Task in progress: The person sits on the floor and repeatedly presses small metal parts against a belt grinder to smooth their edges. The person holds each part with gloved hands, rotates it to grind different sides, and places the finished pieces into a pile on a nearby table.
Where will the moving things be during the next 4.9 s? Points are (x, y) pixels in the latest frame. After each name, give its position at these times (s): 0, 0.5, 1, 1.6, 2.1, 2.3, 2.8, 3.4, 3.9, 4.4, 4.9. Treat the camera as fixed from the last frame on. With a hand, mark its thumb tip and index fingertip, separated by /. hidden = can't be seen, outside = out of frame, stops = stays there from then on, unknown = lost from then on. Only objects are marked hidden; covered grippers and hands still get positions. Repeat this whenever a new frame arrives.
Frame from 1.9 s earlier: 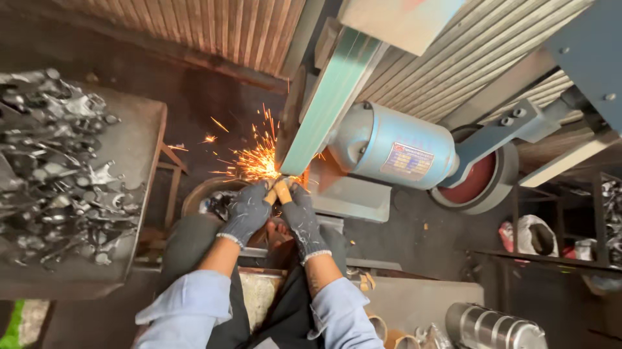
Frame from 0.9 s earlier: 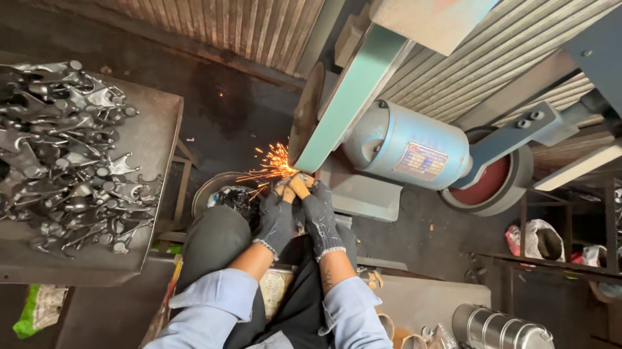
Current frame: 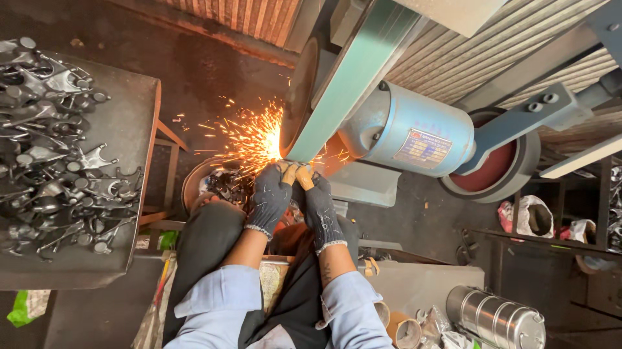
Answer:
small forked metal part: (294, 165) (297, 165) (300, 166) (297, 189) (289, 190) (288, 171) (292, 219) (288, 171) (290, 194) (291, 165) (307, 162)
left hand: (292, 169)/(292, 164) (291, 173)/(289, 169) (300, 171)/(297, 167) (298, 211)/(297, 186) (289, 179)/(299, 179) (293, 184)/(303, 178) (305, 242)/(298, 205) (288, 176)/(294, 177) (298, 214)/(303, 199) (287, 167)/(280, 168) (314, 171)/(314, 172)
right hand: (302, 170)/(294, 169) (305, 174)/(301, 170) (312, 176)/(303, 170) (297, 208)/(296, 193) (299, 183)/(277, 176) (286, 183)/(278, 177) (305, 218)/(283, 214) (275, 179)/(273, 171) (288, 202)/(290, 186) (296, 168)/(292, 165) (322, 152)/(307, 151)

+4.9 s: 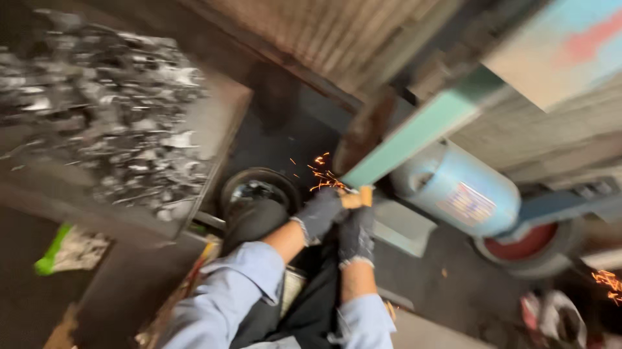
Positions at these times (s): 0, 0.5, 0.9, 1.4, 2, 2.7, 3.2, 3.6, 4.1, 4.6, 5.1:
small forked metal part: hidden hidden (306, 223) (329, 188) (333, 190) (343, 196) (346, 196) (331, 220) (339, 197) (334, 192) (339, 199)
left hand: (359, 201)/(357, 202) (186, 162)/(200, 149) (304, 230)/(306, 223) (328, 195)/(322, 193) (331, 189)/(330, 187) (341, 195)/(337, 195) (343, 199)/(340, 198) (327, 232)/(332, 214) (330, 207)/(331, 202) (327, 202)/(327, 196) (337, 209)/(339, 200)
right hand: (367, 187)/(352, 183) (298, 234)/(295, 230) (316, 231)/(310, 216) (333, 186)/(325, 181) (339, 194)/(332, 194) (349, 199)/(347, 202) (353, 204)/(345, 203) (349, 219)/(356, 211) (338, 204)/(331, 198) (334, 197)/(327, 203) (342, 203)/(334, 194)

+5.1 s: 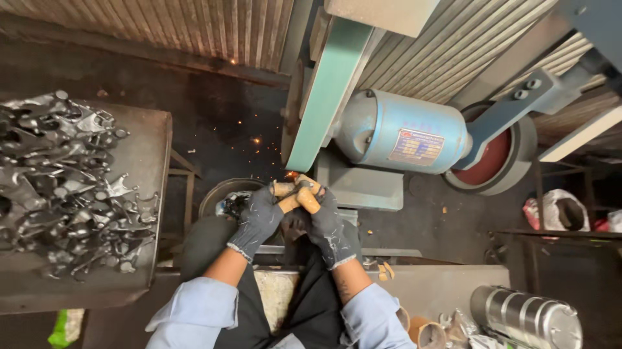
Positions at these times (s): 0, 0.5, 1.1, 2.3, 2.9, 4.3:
small forked metal part: (296, 185) (294, 177) (297, 177) (298, 206) (295, 184) (293, 187)
left hand: (297, 196)/(298, 186) (291, 187)/(296, 180) (294, 182)/(292, 178) (295, 230)/(294, 194) (296, 198)/(302, 192) (291, 185)/(301, 191)
right hand: (301, 188)/(292, 182) (292, 179)/(289, 181) (301, 181)/(298, 182) (297, 218)/(297, 209) (291, 192)/(289, 188) (298, 188)/(291, 188)

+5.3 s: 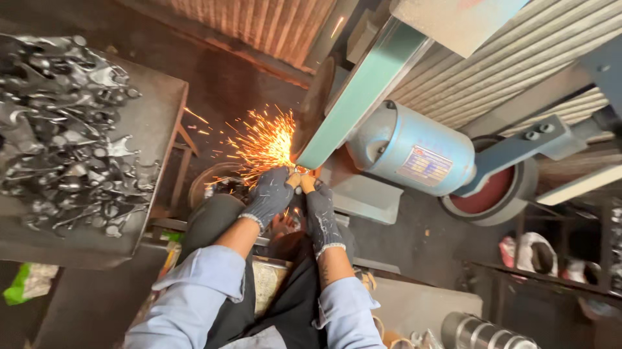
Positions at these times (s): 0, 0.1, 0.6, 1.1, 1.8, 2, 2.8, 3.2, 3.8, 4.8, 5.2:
small forked metal part: (301, 174) (307, 172) (318, 172) hidden hidden hidden hidden hidden hidden hidden hidden
small forked metal part: hidden hidden hidden hidden (284, 201) (288, 201) (301, 236) (290, 261) (297, 250) hidden hidden
left hand: (294, 177)/(289, 175) (305, 181)/(301, 181) (315, 185)/(313, 184) (157, 157)/(150, 145) (282, 213)/(278, 224) (285, 209)/(284, 224) (283, 247)/(294, 221) (240, 235)/(306, 218) (280, 257)/(291, 233) (197, 204)/(197, 195) (151, 166)/(153, 162)
right hand: (302, 175)/(296, 179) (311, 183)/(306, 185) (326, 168)/(314, 165) (245, 231)/(250, 212) (291, 216)/(285, 201) (290, 221)/(292, 198) (298, 252)/(306, 224) (295, 277)/(292, 275) (291, 267)/(303, 236) (368, 325)/(393, 304) (242, 281)/(252, 247)

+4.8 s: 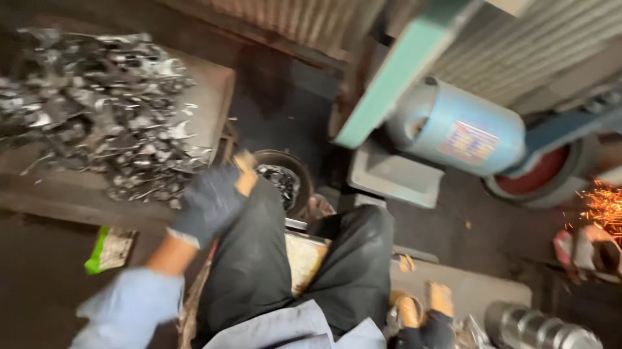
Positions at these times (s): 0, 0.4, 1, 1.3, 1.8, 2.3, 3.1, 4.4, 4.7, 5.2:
small forked metal part: hidden hidden (319, 202) (327, 190) (323, 161) (336, 156) (348, 160) (335, 158) (336, 161) (330, 156)
left hand: (247, 182)/(247, 174) (205, 150)/(206, 147) (309, 219)/(305, 201) (324, 198)/(320, 192) (322, 164)/(323, 164) (334, 156)/(334, 155) (346, 162)/(344, 160) (331, 167)/(325, 164) (337, 168)/(336, 162) (327, 161)/(331, 156)
right hand: (409, 302)/(435, 282) (289, 253)/(297, 222) (331, 205)/(329, 190) (336, 198)/(323, 192) (332, 161)/(328, 162) (341, 157)/(334, 161) (354, 164)/(347, 163) (340, 157)/(332, 156) (343, 162)/(333, 154) (334, 158)/(329, 157)

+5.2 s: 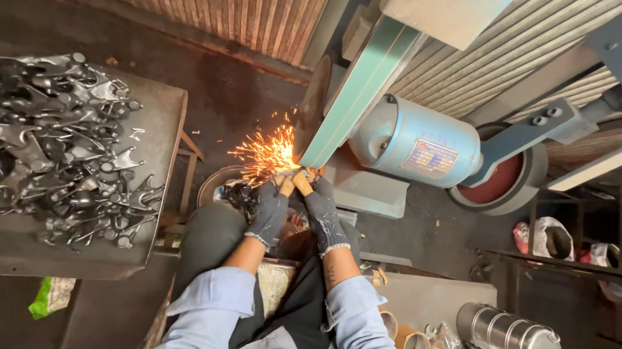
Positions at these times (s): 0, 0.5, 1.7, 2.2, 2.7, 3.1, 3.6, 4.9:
small forked metal part: (294, 173) (301, 171) (316, 175) hidden hidden hidden (309, 178) (305, 214)
left hand: (291, 178)/(296, 173) (297, 175)/(295, 170) (315, 176)/(314, 173) (289, 217)/(288, 207) (252, 243)/(250, 223) (288, 228)/(288, 202) (316, 195)/(320, 192) (311, 239)/(312, 201)
right hand: (298, 176)/(293, 173) (307, 176)/(300, 175) (324, 180)/(317, 179) (268, 216)/(265, 187) (188, 243)/(182, 220) (255, 216)/(248, 197) (301, 200)/(298, 180) (308, 231)/(298, 217)

